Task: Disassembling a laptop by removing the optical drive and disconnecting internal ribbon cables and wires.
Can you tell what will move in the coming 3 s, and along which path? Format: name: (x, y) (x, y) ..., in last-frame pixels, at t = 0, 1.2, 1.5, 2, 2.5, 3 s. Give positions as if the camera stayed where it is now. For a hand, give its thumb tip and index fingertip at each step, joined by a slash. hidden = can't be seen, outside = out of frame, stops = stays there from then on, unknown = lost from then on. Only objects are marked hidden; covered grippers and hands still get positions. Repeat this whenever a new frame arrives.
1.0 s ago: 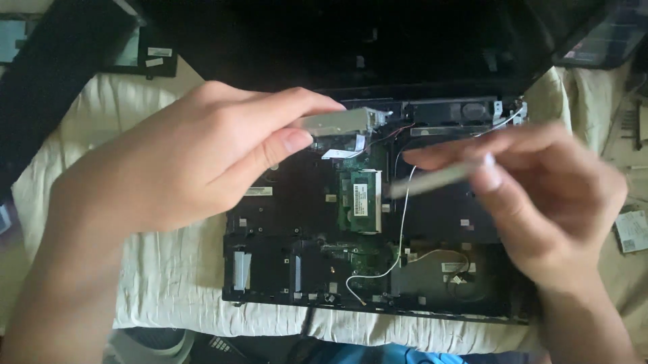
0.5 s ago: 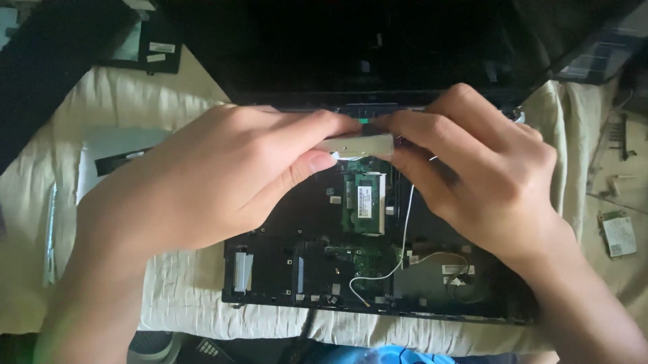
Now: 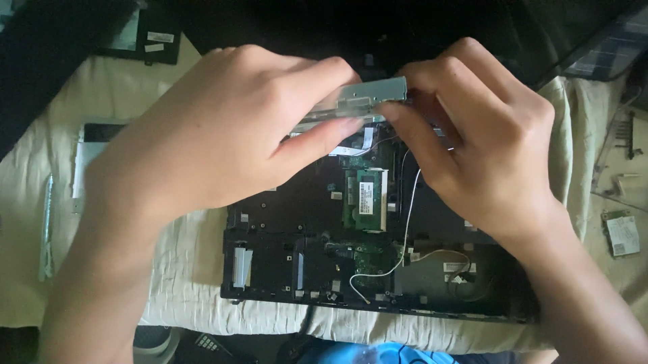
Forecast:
silver optical drive: (349, 102) (366, 107) (359, 152) (322, 175) (314, 174) (311, 172)
small white screwdriver: hidden hidden hidden hidden (499, 117) (479, 132)
left hand: (352, 122)/(312, 119) (351, 120)/(349, 106) (342, 144)/(360, 139) (357, 213)/(363, 202) (347, 216)/(358, 193) (340, 230)/(356, 186)
right hand: (383, 98)/(405, 91) (391, 119)/(410, 107) (404, 148)/(409, 122) (458, 140)/(470, 115) (457, 136)/(468, 112) (471, 139)/(462, 120)

